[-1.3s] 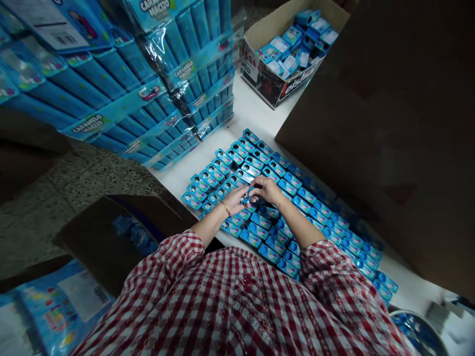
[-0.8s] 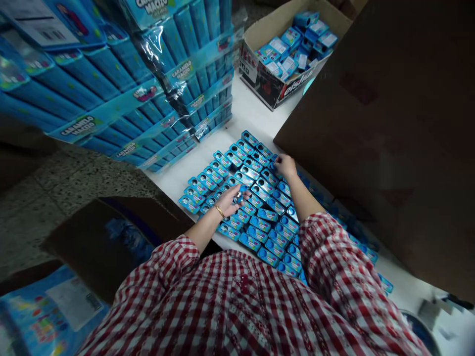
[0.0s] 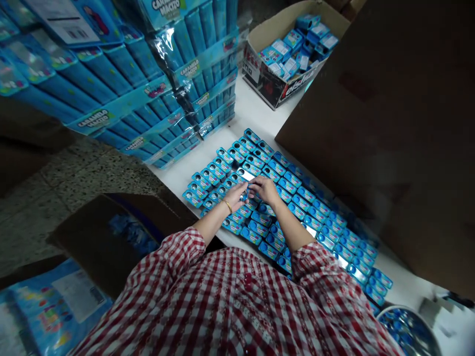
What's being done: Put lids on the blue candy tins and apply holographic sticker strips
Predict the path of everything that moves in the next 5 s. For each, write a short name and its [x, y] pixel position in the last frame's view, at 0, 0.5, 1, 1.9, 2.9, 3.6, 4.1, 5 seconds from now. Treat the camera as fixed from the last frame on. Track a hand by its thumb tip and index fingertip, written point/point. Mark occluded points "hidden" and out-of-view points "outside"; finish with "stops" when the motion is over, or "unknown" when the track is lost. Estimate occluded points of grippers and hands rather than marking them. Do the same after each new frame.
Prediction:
handful of small blue lids: [243, 197] [238, 195] [239, 204] [232, 200] [226, 207] [231, 207] [235, 208] hidden
left hand: [249, 182]/[249, 186] [244, 187]/[244, 184] [245, 185]/[248, 191] [235, 194]/[236, 183] [231, 196]/[231, 194] [219, 191]/[236, 194] [224, 192]/[237, 197] [214, 201]/[216, 201]
right hand: [252, 183]/[250, 182] [266, 171]/[270, 162] [244, 195]/[242, 193] [244, 186]/[245, 184] [258, 186]/[262, 178] [225, 213]/[225, 210] [237, 201]/[235, 201] [248, 188]/[253, 181]

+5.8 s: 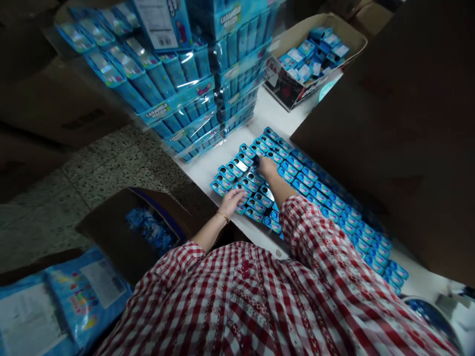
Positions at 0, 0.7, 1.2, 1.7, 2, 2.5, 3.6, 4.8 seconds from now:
handful of small blue lids: hidden hidden hidden [419, 296] [297, 231] [246, 203] [235, 202] [237, 202]
left hand: [244, 192]/[244, 192] [335, 253]/[320, 242] [351, 260]/[338, 253] [356, 251]/[363, 265] [302, 218]/[308, 224] [250, 192]/[256, 194] [239, 194]/[244, 191] [246, 192]/[244, 199]
right hand: [259, 168]/[260, 162] [401, 336]/outside [383, 310]/[387, 310] [408, 284]/[403, 280] [291, 237]/[289, 228] [281, 215]/[281, 211] [265, 189]/[271, 182] [261, 195]/[263, 190]

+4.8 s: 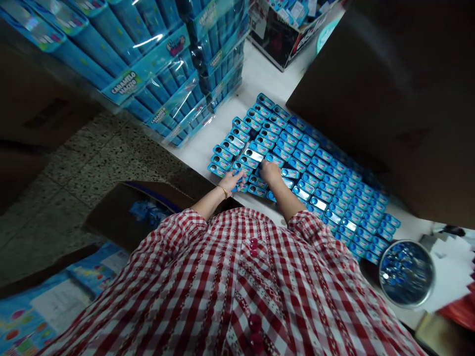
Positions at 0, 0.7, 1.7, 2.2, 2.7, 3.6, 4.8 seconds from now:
handful of small blue lids: [238, 181] [238, 185] [236, 189] [225, 182] [223, 180] [217, 181] [214, 181]
left hand: [246, 169]/[245, 176] [248, 178]/[248, 181] [243, 180]/[244, 182] [226, 170]/[230, 172] [222, 165]/[229, 171] [214, 170]/[220, 174] [216, 172]/[217, 172]
right hand: [261, 171]/[263, 165] [258, 172]/[256, 173] [244, 182]/[243, 180] [252, 187]/[257, 178] [230, 180]/[225, 180] [233, 177]/[234, 173] [236, 170]/[235, 167]

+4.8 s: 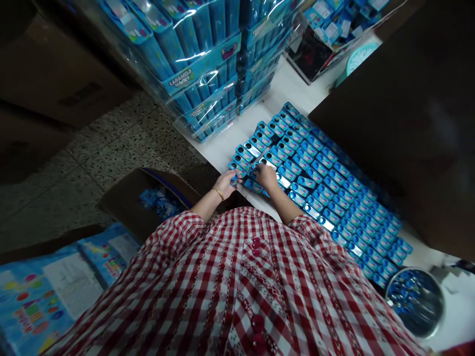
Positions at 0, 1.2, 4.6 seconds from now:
handful of small blue lids: [234, 180] [238, 172] [258, 180]
left hand: [237, 172]/[239, 172] [232, 158]/[238, 161] [270, 165]/[269, 170]
right hand: [255, 173]/[254, 170] [257, 165]/[260, 158] [264, 177]/[258, 174]

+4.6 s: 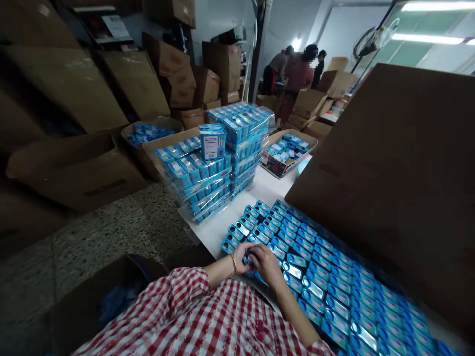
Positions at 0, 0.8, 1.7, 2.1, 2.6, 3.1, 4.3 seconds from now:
handful of small blue lids: [247, 259] [235, 241] [234, 236] [235, 237] [232, 234] [236, 245] [239, 233]
left hand: [256, 243]/[256, 247] [242, 234]/[243, 231] [241, 225]/[239, 225] [244, 230]/[243, 229] [239, 226]/[237, 228] [246, 237]/[244, 238] [247, 221]/[244, 225]
right hand: [251, 255]/[247, 253] [274, 231]/[279, 232] [259, 222]/[262, 217] [260, 230]/[256, 228] [257, 232]/[260, 228] [247, 234]/[247, 236] [254, 219]/[255, 218]

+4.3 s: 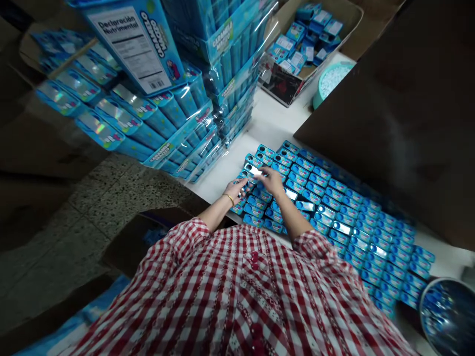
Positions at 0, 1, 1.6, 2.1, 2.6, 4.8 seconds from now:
handful of small blue lids: [242, 192] [250, 178] [249, 181] [251, 176] [249, 184] [243, 179]
left hand: [249, 177]/[247, 181] [252, 169]/[254, 170] [259, 171]/[252, 174] [262, 177]/[254, 176] [253, 187]/[253, 181] [248, 166]/[250, 165]
right hand: [258, 172]/[258, 170] [268, 161]/[268, 158] [286, 153]/[287, 150] [280, 156]/[283, 151] [259, 167]/[261, 167] [284, 150]/[285, 145]

